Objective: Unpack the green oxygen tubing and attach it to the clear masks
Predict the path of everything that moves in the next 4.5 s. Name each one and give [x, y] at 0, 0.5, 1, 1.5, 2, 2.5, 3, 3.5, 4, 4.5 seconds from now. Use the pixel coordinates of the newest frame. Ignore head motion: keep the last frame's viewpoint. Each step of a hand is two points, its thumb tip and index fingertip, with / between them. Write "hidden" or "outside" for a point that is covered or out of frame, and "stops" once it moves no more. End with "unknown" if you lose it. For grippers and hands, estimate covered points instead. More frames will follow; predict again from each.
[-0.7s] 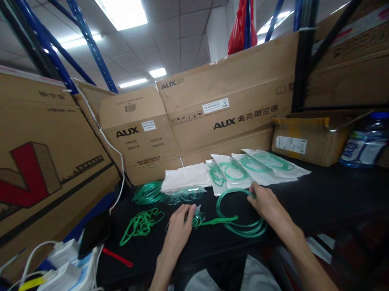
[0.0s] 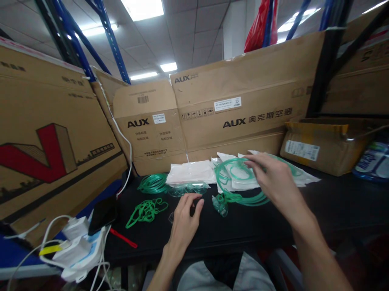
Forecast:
coil of green oxygen tubing: [244, 181] [235, 184] [239, 197] [237, 202] [235, 209] [245, 207] [244, 184] [223, 173] [222, 173] [211, 188]
clear oxygen mask: [221, 205] [217, 215] [210, 210] [214, 214] [210, 213] stops
green elastic strap: [230, 197] [229, 206] [218, 209] [219, 218] [213, 212] [215, 215] [203, 224] [213, 238] stops
left hand: [200, 201]/[202, 197] [225, 210]/[225, 212] [214, 200]/[214, 200] [228, 225]/[234, 220] [215, 210]/[221, 209] [215, 208]/[221, 205] [199, 228]/[216, 198] [191, 194]/[197, 186] [204, 191]/[209, 190] [193, 187]/[198, 185]
right hand: [248, 160]/[241, 160] [242, 164]/[238, 165] [250, 178]/[251, 182] [245, 181]/[246, 184] [243, 187]/[244, 191] [254, 187]/[255, 189] [263, 165]/[260, 167] [245, 161]/[241, 162] [247, 166]/[244, 178] [230, 173]/[224, 176]

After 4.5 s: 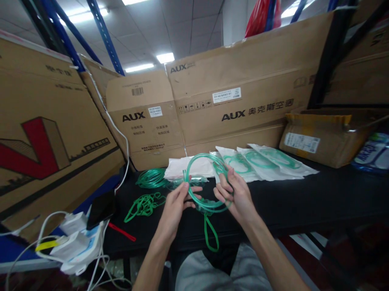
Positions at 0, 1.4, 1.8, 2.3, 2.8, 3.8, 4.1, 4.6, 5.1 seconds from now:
coil of green oxygen tubing: [208, 183] [152, 176] stops
clear oxygen mask: [207, 207] [207, 207] [207, 207] [205, 204] [209, 204] [212, 204] [212, 204] [213, 201] [214, 198]
green elastic strap: [210, 232] [210, 232] [210, 232] [218, 225] [215, 224] [217, 224] [216, 225] [216, 224] [220, 224]
left hand: [190, 182]/[195, 180] [142, 178]/[139, 182] [151, 173]/[147, 171] [206, 203]/[206, 206] [207, 198]/[207, 205] [211, 204]/[213, 217] [208, 197]/[210, 204] [209, 203]/[210, 217] [214, 206]/[215, 219]
right hand: [228, 167]/[221, 171] [152, 164]/[154, 162] [193, 176]/[190, 176] [209, 203]/[202, 198] [211, 200]/[205, 194] [214, 197]/[212, 196] [212, 199]/[210, 197] [214, 197]/[213, 197] [219, 194]/[217, 196]

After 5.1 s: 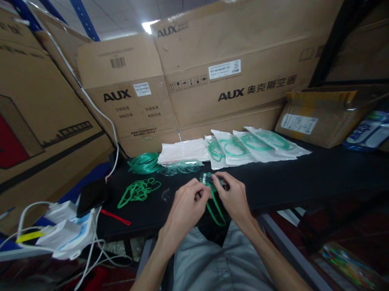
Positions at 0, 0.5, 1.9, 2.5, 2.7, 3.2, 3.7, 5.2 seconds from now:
clear oxygen mask: [209, 181] [209, 179] [210, 179] [208, 179] [208, 180] [217, 173] [215, 176] [204, 182]
green elastic strap: [215, 205] [216, 206] [215, 205] [204, 209] [203, 208] [182, 188] [145, 186] [144, 186]
left hand: [209, 189]/[210, 201] [211, 187]/[210, 199] [202, 185]/[200, 194] [204, 187]/[202, 194] [203, 188]/[201, 197] [173, 176]/[171, 181] [138, 180]/[133, 185] [195, 177]/[201, 179]
right hand: [214, 177]/[213, 178] [212, 178]/[212, 176] [207, 187]/[205, 171] [207, 188]/[203, 172] [206, 188]/[203, 172] [213, 179]/[215, 166] [211, 181]/[212, 168] [206, 185]/[202, 176]

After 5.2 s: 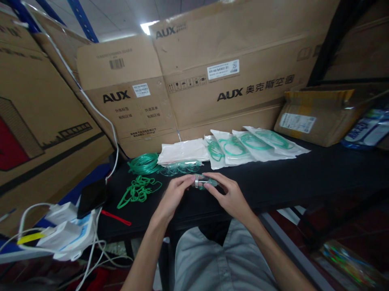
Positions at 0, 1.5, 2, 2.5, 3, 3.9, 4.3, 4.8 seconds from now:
clear oxygen mask: [204, 182] [209, 184] [208, 184] [209, 185] [207, 191] [206, 188] stops
left hand: [195, 177]/[201, 179] [204, 183]/[204, 185] [204, 183]/[207, 185] [206, 184]/[208, 186] [209, 196]/[210, 185] [202, 192]/[204, 183] [177, 183]/[177, 178] [171, 196]/[173, 188]
right hand: [206, 185]/[202, 176] [209, 181]/[205, 177] [208, 182]/[203, 176] [209, 181]/[204, 176] [208, 183]/[203, 184] stops

